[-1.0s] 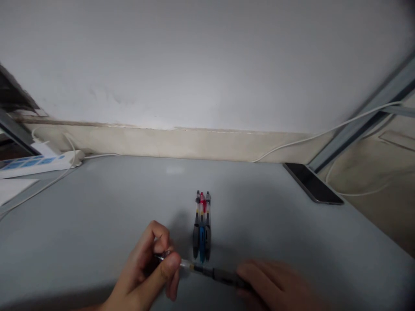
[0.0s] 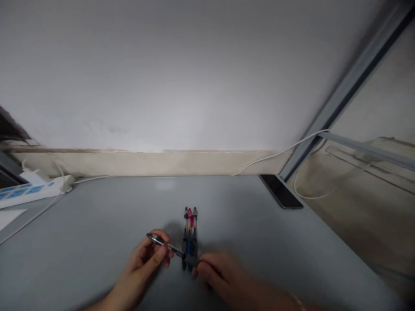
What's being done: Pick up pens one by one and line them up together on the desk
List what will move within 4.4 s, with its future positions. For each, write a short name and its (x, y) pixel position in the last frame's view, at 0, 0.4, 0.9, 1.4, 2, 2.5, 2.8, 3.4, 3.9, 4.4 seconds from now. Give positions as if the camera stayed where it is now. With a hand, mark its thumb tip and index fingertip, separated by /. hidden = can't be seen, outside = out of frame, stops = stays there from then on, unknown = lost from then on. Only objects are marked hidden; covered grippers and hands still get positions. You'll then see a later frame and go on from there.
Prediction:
black-grip clear click pen: (174, 250) (166, 256) (172, 256) (173, 258) (176, 234) (178, 230) (181, 234) (195, 237) (201, 237) (201, 237)
black-grip clear click pen: (185, 238) (185, 238) (185, 238) (185, 238) (185, 238) (185, 238) (185, 238) (199, 239) (206, 239) (206, 239)
blue-grip pen with red clip: (190, 239) (190, 239) (190, 239) (190, 239) (190, 239) (190, 239) (190, 239) (204, 240) (211, 241) (211, 241)
black-grip clear click pen: (195, 238) (195, 238) (195, 238) (195, 238) (195, 238) (195, 238) (195, 238) (209, 238) (220, 238) (225, 237)
left hand: (165, 242)/(167, 241) (167, 232)/(166, 212) (176, 230)/(171, 213) (176, 231)/(171, 215) (182, 210)/(175, 200) (182, 214)/(180, 198) (178, 225)/(183, 210) (193, 248)/(192, 241) (202, 250)/(198, 244) (198, 255)/(197, 258)
right hand: (196, 261)/(193, 283) (195, 253)/(198, 259) (201, 250)/(204, 255) (213, 242)/(214, 257) (223, 238)/(217, 260) (222, 238)/(216, 260) (215, 237)/(215, 256) (218, 242)/(205, 230) (220, 229)/(215, 226) (229, 218)/(228, 219)

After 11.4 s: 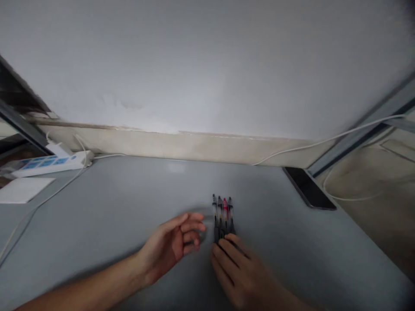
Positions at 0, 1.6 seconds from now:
black-grip clear click pen: (215, 222) (206, 252)
left hand: (191, 215)/(202, 217) (199, 223)/(201, 214)
right hand: (217, 265)/(210, 261) (213, 283)/(210, 305)

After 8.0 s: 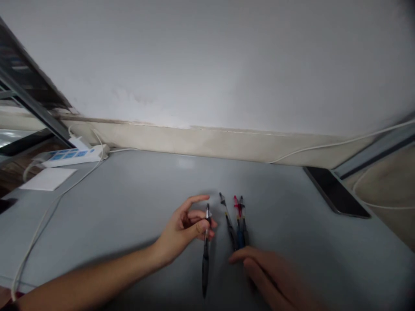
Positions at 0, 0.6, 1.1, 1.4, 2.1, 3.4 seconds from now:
black-grip clear click pen: (206, 249) (208, 253) (208, 253) (208, 250) (208, 251) (216, 219)
left hand: (211, 221)/(209, 202) (211, 217)/(207, 209) (211, 217)/(206, 211) (211, 216)/(206, 207) (211, 217)/(206, 206) (223, 198)/(220, 188)
right hand: (242, 259)/(225, 267) (240, 257)/(231, 274) (239, 258)/(230, 274) (240, 263)/(230, 276) (237, 264)/(233, 281) (225, 261)/(221, 256)

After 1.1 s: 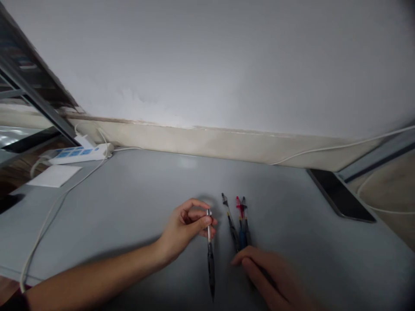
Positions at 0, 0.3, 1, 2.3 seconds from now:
black-grip clear click pen: (210, 252) (210, 249) (209, 250) (218, 219)
left hand: (213, 217)/(208, 210) (213, 216)/(208, 207) (213, 217)/(209, 206) (225, 198)/(222, 188)
right hand: (240, 258)/(231, 274) (242, 263)/(232, 276) (238, 264)/(234, 281) (226, 261)/(222, 256)

